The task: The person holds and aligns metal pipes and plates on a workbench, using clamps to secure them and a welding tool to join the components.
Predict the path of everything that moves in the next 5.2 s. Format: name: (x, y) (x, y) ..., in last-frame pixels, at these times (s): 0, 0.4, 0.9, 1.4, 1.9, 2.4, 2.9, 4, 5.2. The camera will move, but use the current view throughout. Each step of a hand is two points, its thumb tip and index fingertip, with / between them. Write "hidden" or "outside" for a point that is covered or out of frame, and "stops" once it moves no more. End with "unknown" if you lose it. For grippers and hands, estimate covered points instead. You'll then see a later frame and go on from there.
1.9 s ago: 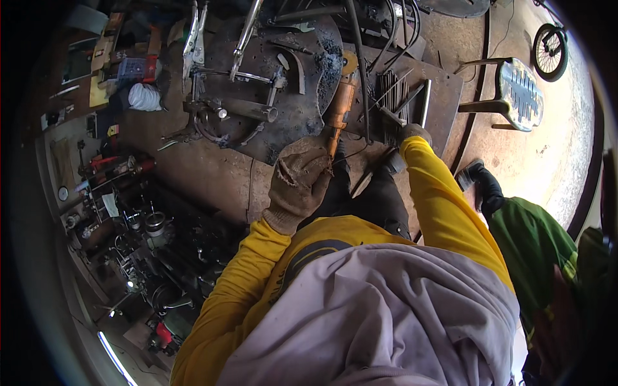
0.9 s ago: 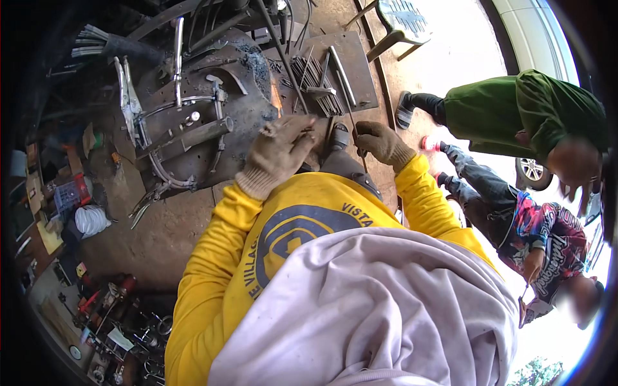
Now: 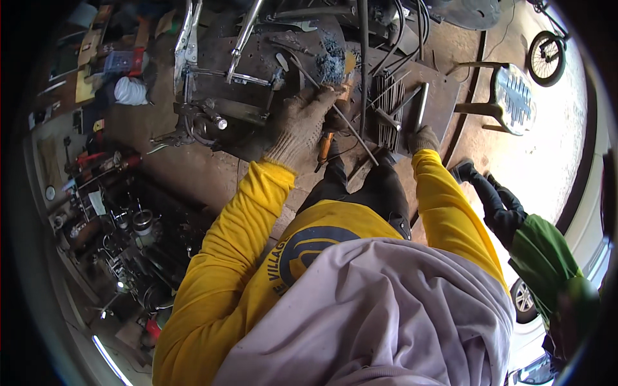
short silver metal pipe: (422, 107) (450, 120) (407, 111) (397, 83) (389, 75) (397, 69) (404, 72) (438, 71) (445, 132)
thin dark metal rod: (336, 110) (342, 112) (354, 116) (365, 111) hidden hidden hidden (376, 92) (371, 90)
left hand: (328, 92)/(337, 96) (342, 95)/(348, 95) (342, 89)/(350, 89) (358, 103)/(360, 82) (357, 91)/(359, 74) (359, 89)/(361, 68) (358, 87)/(358, 70) (357, 85)/(356, 70) (350, 87)/(354, 61)
right hand: (408, 134)/(422, 131) (426, 138)/(424, 136) (385, 159)/(379, 144) (380, 117)/(380, 110) (373, 103)/(376, 96) (379, 101)/(384, 92) (382, 99)/(385, 91) (388, 103)/(387, 95) (452, 157)/(453, 140)

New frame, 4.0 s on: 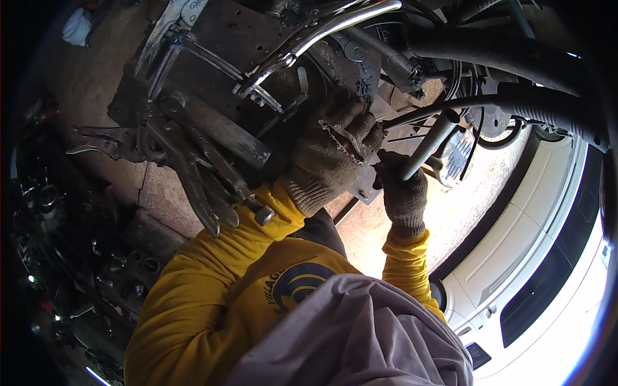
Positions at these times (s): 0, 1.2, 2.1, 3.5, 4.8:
short silver metal pipe: (429, 145) (403, 191) (371, 149) (313, 161) (314, 169)
left hand: (367, 144)/(374, 128) (357, 141)/(377, 119) (342, 124)/(373, 98) (311, 95)/(329, 100) (332, 105)/(328, 99)
right hand: (379, 165)/(379, 154) (408, 219)/(412, 203) (382, 188)/(376, 168) (298, 203)/(305, 183) (301, 211)/(294, 190)

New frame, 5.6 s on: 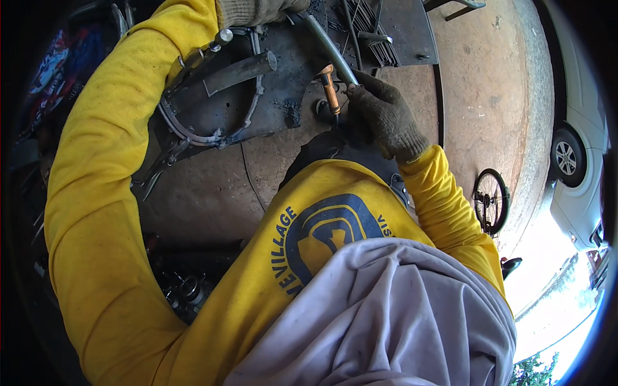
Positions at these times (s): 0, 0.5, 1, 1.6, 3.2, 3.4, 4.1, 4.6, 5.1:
short silver metal pipe: (330, 50) (327, 57) (348, 57) (335, 53) (327, 54) (335, 56) (330, 60) (323, 60) (319, 61)
left hand: (299, 11)/(306, 13) (301, 19)/(309, 21) (311, 37)/(321, 36) (262, 29)/(272, 34) (305, 18)/(306, 26) (320, 17)/(312, 14) (314, 11)/(313, 11) (302, 9)/(307, 10) (314, 11)/(317, 4)
right hand: (351, 88)/(345, 79) (333, 98)/(333, 87) (363, 94)/(350, 84) (345, 91)/(344, 77) (343, 91)/(339, 79) (348, 93)/(343, 81) (326, 102)/(327, 92) (316, 101)/(333, 81) (305, 99)/(325, 79)

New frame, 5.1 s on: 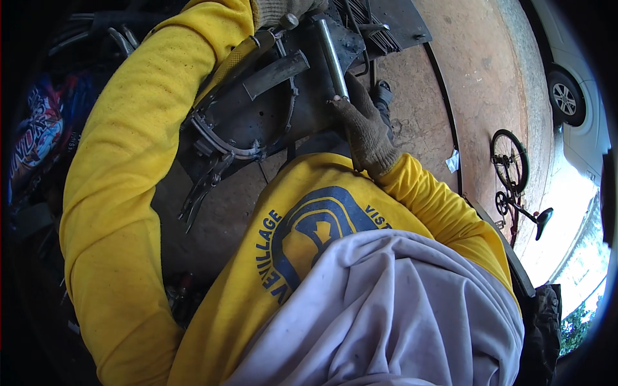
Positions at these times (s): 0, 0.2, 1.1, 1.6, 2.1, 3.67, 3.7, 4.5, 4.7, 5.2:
short silver metal pipe: (333, 59) (332, 60) (423, 89) (396, 13) (381, 5) (389, 9) stops
thin dark metal rod: hidden hidden (325, 24) (319, 43) outside hidden hidden hidden hidden hidden
left hand: (306, 14)/(305, 8) (309, 18)/(308, 10) (297, 13)/(306, 1) (299, 24)/(304, 23) outside (307, 138)/(306, 110) (307, 136)/(307, 109) (306, 127)/(307, 103) (300, 124)/(299, 103) (299, 124)/(297, 97)
right hand: (333, 98)/(340, 76) (330, 100)/(343, 74) (435, 123)/(420, 113) (398, 34)/(397, 20) (382, 31)/(385, 23) (381, 45)/(389, 44) (383, 45)/(389, 44) (397, 53)/(399, 51) (397, 55)/(399, 53) (397, 64)/(397, 60)

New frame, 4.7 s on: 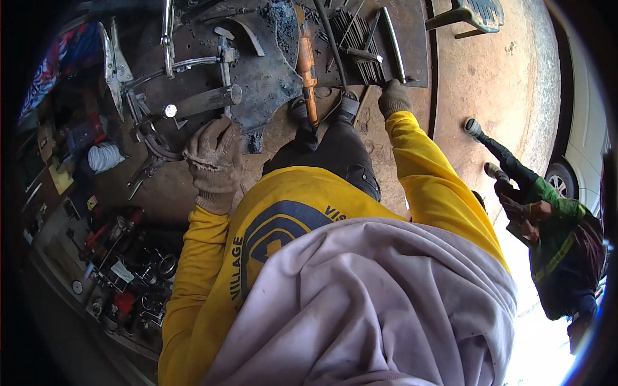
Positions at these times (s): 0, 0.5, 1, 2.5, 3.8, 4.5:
thin dark metal rod: hidden hidden hidden (390, 95) (340, 29) (342, 27)
left hand: (234, 139)/(236, 122) (233, 139)/(233, 119) (233, 143)/(233, 124) (239, 143)/(233, 123) (308, 36)/(317, 15) (311, 31)/(317, 10)
right hand: (387, 88)/(391, 86) (386, 94)/(389, 90) (381, 89)/(388, 88) (398, 125)/(394, 125) (364, 43)/(355, 33) (368, 34)/(363, 40)

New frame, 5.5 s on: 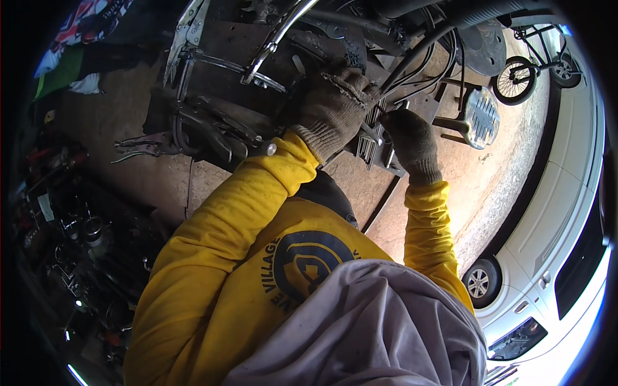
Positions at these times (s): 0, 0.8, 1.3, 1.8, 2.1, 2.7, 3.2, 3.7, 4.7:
short silver metal pipe: (404, 108) hidden hidden hidden hidden (395, 123) (416, 143) (404, 143) (378, 108)
thin dark metal rod: (380, 109) (386, 114) (385, 115) (384, 114) (385, 115) (364, 99) (361, 95) (366, 96) (354, 83)
left hand: (361, 106)/(376, 89) (367, 108)/(374, 92) (370, 110)/(374, 94) (367, 110)/(372, 95) (365, 109)/(373, 93) (346, 90)/(357, 82) (352, 93)/(361, 80) (353, 91)/(361, 81) (344, 87)/(354, 72)
right hand: (382, 123)/(384, 120) (385, 121)/(386, 123) (388, 123)/(387, 128) (384, 124)/(386, 126) (406, 128)/(397, 121) (390, 144)/(397, 146) (398, 164)/(401, 157) (416, 178)/(422, 161) (398, 145)/(393, 140)

